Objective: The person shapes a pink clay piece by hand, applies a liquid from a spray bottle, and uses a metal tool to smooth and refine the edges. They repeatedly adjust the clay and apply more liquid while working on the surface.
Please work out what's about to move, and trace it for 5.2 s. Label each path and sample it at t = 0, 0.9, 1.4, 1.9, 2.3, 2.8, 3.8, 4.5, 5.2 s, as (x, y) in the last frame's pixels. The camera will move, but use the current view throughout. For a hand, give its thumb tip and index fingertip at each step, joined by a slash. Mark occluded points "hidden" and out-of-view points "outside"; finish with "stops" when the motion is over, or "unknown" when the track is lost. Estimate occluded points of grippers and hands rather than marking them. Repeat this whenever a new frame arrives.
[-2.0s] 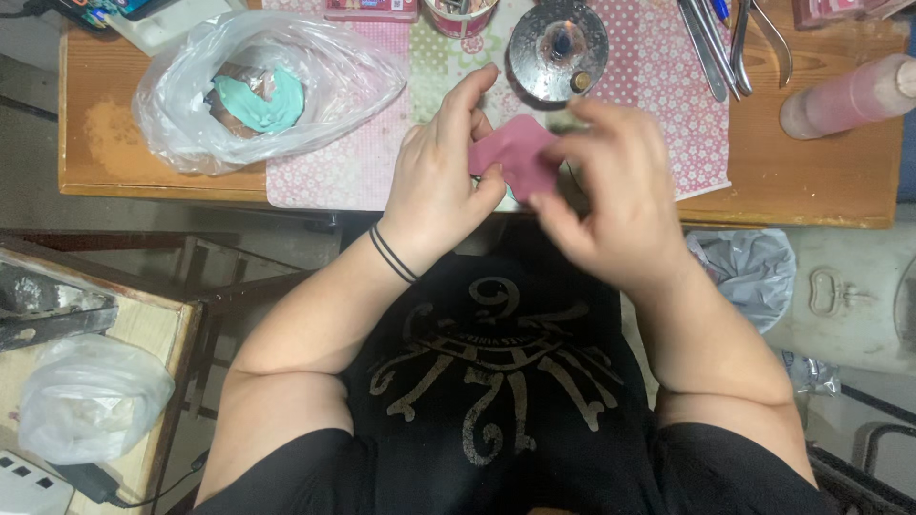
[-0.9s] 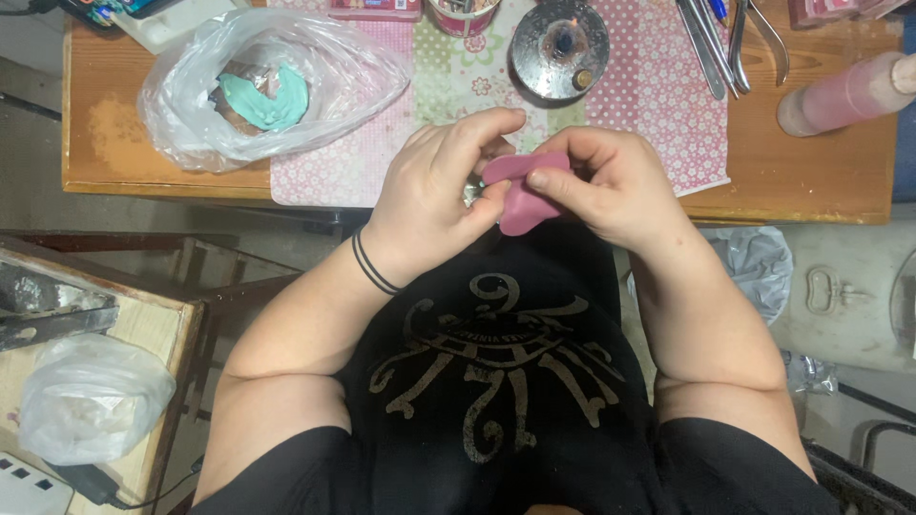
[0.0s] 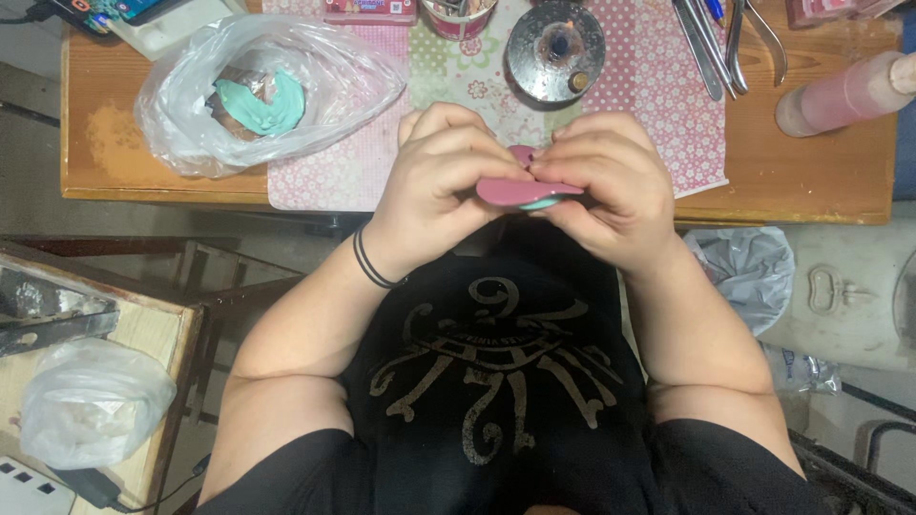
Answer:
pink clay piece on teal mold: (527, 186) (530, 186) (509, 157) (515, 127) (523, 131) (519, 126) (501, 104) (520, 158) (515, 155)
spray bottle of pink liquid: (844, 94) (844, 94) (844, 94) (739, 138) (586, 152) (590, 153) (576, 184) (792, 103) (816, 83)
left hand: (526, 202)/(527, 181) (516, 180)/(527, 150) (508, 156)/(507, 144) (497, 125)/(528, 100) (504, 138)/(531, 102) (500, 133)/(526, 100) (486, 112)/(500, 60) (511, 157)/(511, 120) (503, 152)/(502, 114)
right hand: (530, 206)/(535, 172) (520, 211)/(531, 189) (857, 132)/(914, 152) (678, 153)/(771, 107) (544, 188)/(601, 121) (550, 183)/(605, 127) (544, 213)/(584, 162) (738, 127)/(812, 84) (681, 232)/(725, 158)

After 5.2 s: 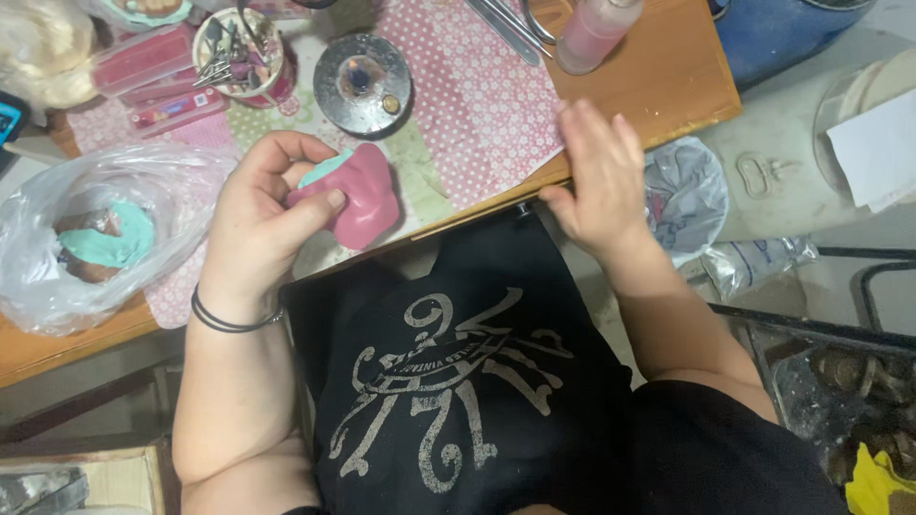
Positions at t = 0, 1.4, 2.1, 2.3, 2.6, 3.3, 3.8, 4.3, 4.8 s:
pink clay piece on teal mold: (356, 193) (363, 225) (387, 258) (387, 259) (382, 259) (360, 236) (371, 233) (378, 257) (376, 262)
left hand: (342, 196)/(326, 162) (358, 259)/(343, 204) (377, 276)/(371, 244) (379, 273)/(373, 255) (360, 263)/(372, 274) (377, 256)/(331, 189) (392, 259)/(350, 200) (396, 278)/(368, 233) (400, 276)/(374, 245)
right hand: (547, 197)/(563, 112) (386, 245)/(375, 191) (389, 281)/(396, 237) (380, 276)/(386, 243) (399, 233)/(388, 235) (414, 249)/(396, 212) (416, 231)/(412, 184) (398, 255)/(394, 223) (395, 264)/(397, 240)

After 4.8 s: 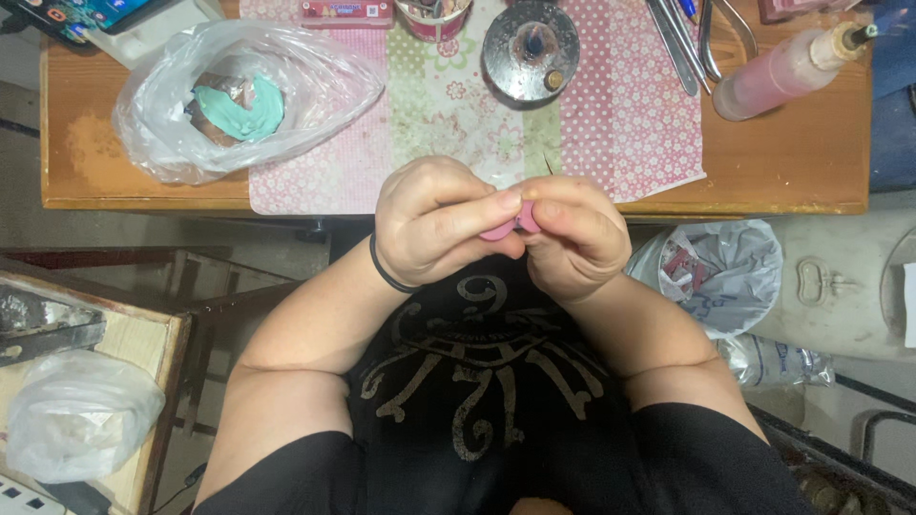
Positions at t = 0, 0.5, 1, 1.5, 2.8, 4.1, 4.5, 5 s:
pink clay piece on teal mold: (511, 220) (502, 219) (502, 205) (514, 273) (470, 112) (469, 94) (462, 93) (469, 126)
spray bottle of pink liquid: (784, 73) (784, 73) (784, 73) (784, 73) (568, 152) (565, 150) (567, 148) (799, 76)
left hand: (527, 242)/(526, 202) (515, 243)/(509, 202) (529, 229)/(504, 178) (502, 261)/(540, 211) (464, 127)/(437, 125) (471, 123)/(432, 104) (467, 127)/(427, 102) (470, 137)/(455, 111)
right hand: (523, 229)/(538, 207) (511, 227)/(527, 208) (510, 200)/(506, 169) (524, 248)/(502, 231) (524, 182)/(586, 127) (520, 166)/(588, 122) (525, 168)/(591, 123) (762, 81)/(831, 56)

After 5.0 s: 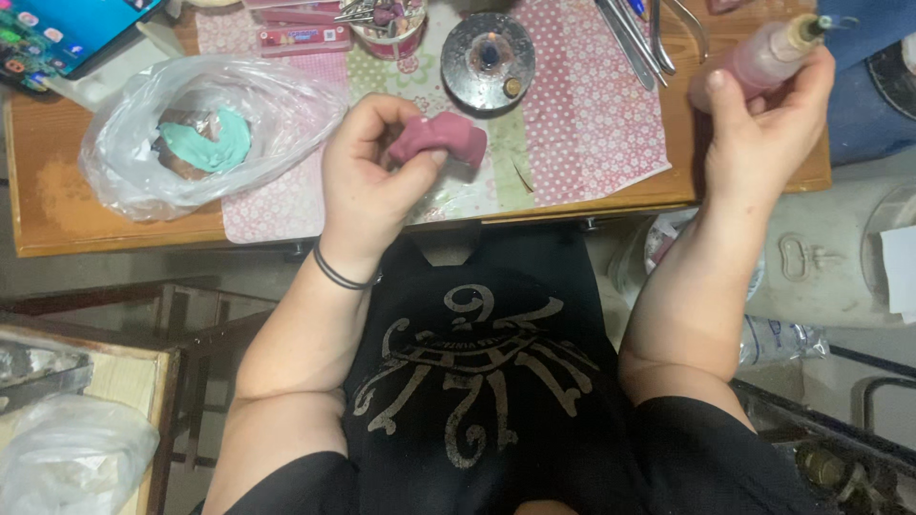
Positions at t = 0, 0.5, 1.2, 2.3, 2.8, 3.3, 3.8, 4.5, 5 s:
pink clay piece on teal mold: (438, 140) (464, 177) (476, 204) (481, 220) (483, 233) (488, 223) (492, 243) (441, 138) (435, 135)
spray bottle of pink liquid: (753, 66) (751, 68) (751, 68) (751, 68) (751, 68) (751, 68) (751, 68) (601, 145) (504, 185)
left hand: (439, 150)/(422, 126) (469, 171)/(433, 81) (413, 218)/(477, 169) (491, 234)/(485, 192) (486, 248)/(479, 217) (477, 239)/(480, 208) (491, 251)/(518, 214) (452, 131)/(431, 133) (439, 133)/(421, 127)
right hand: (718, 73)/(780, 44) (546, 176)/(597, 132) (488, 219)/(499, 175) (497, 225)/(504, 183) (490, 240)/(502, 215) (500, 233)/(512, 194) (479, 260)/(475, 229) (555, 175)/(623, 121) (467, 219)/(523, 150)

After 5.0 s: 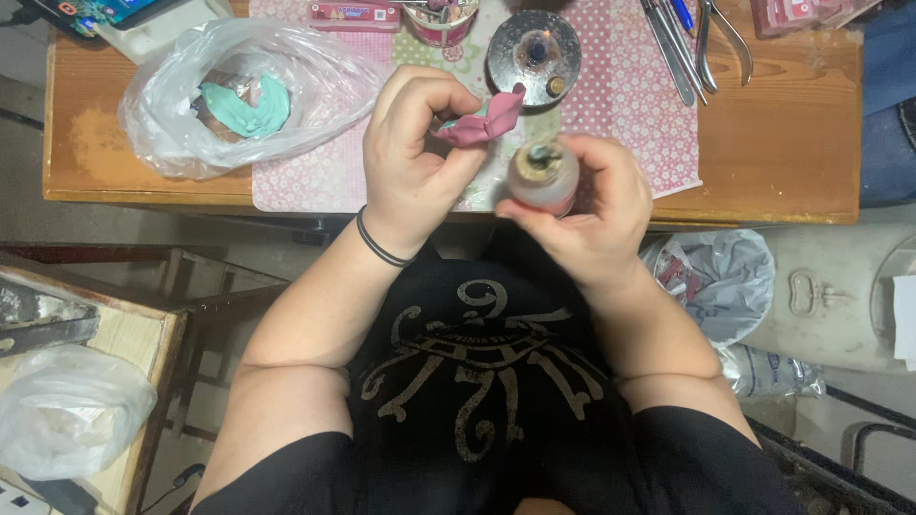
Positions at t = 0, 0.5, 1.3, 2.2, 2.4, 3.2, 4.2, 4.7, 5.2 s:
pink clay piece on teal mold: (481, 122) (472, 110) (471, 98) (471, 123) (472, 126) (474, 140) (472, 153) (476, 151) (472, 135)
spray bottle of pink liquid: (542, 179) (565, 161) (844, 89) (770, 66) stops
flat-handled metal carving tool: (668, 53) (668, 53) (668, 53) (650, 17) (690, 57) (614, 160) (587, 180) (576, 187) (558, 198)
left hand: (485, 121)/(469, 112) (476, 134)/(448, 95) (472, 116)/(453, 79) (477, 137)/(464, 117) (474, 138)/(467, 120) (484, 149)/(480, 128) (483, 160)/(481, 138) (485, 158)/(484, 136) (479, 140)/(472, 118)
right hand: (498, 210)/(563, 147) (517, 187)/(585, 137) (810, 108)/outside (683, 65)/(684, 52) (715, 76)/(665, 32) (559, 161)/(582, 151) (530, 177)/(562, 177) (524, 177)/(551, 180) (522, 172)/(545, 179)

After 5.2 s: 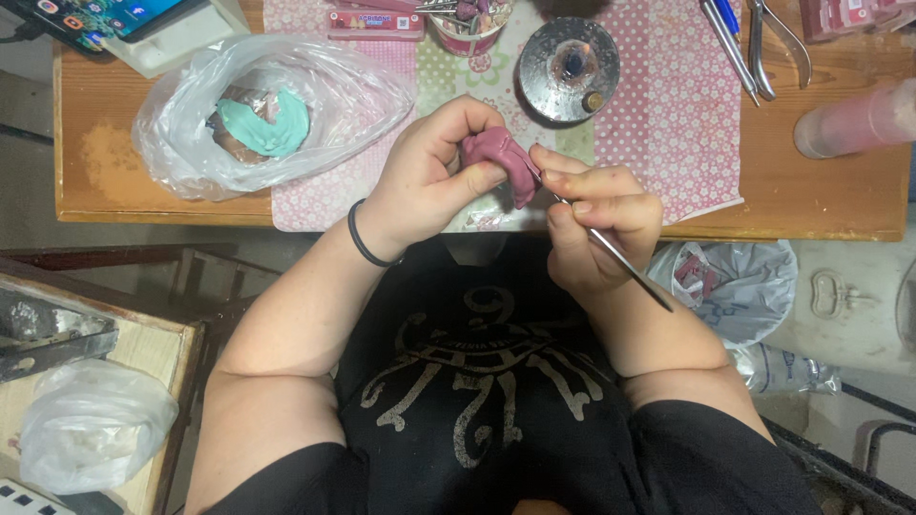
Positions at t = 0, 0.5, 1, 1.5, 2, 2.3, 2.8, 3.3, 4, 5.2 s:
pink clay piece on teal mold: (501, 160) (504, 167) (501, 162) (498, 164) (491, 153) (483, 146) (483, 151) (486, 157) (506, 172) (508, 186)
flat-handled metal carving tool: (598, 239) (610, 233) (618, 222) (609, 210) (608, 221) (601, 229) (606, 232) (613, 234) (619, 198) (590, 188)
left hand: (508, 166)/(501, 142) (518, 188)/(509, 153) (515, 180)/(498, 154) (514, 178)/(494, 155) (505, 169)/(485, 135) (497, 161)/(473, 128) (495, 170)/(470, 132) (505, 169)/(475, 141) (523, 187)/(510, 161) (517, 183)/(512, 180)
right hand: (557, 206)/(582, 213) (543, 193)/(572, 207) (548, 192)/(578, 203) (551, 193)/(578, 197) (564, 199)/(594, 199) (563, 203)/(588, 203) (572, 216)/(594, 213) (582, 220)/(602, 219) (542, 178)/(599, 189) (506, 208)/(527, 178)

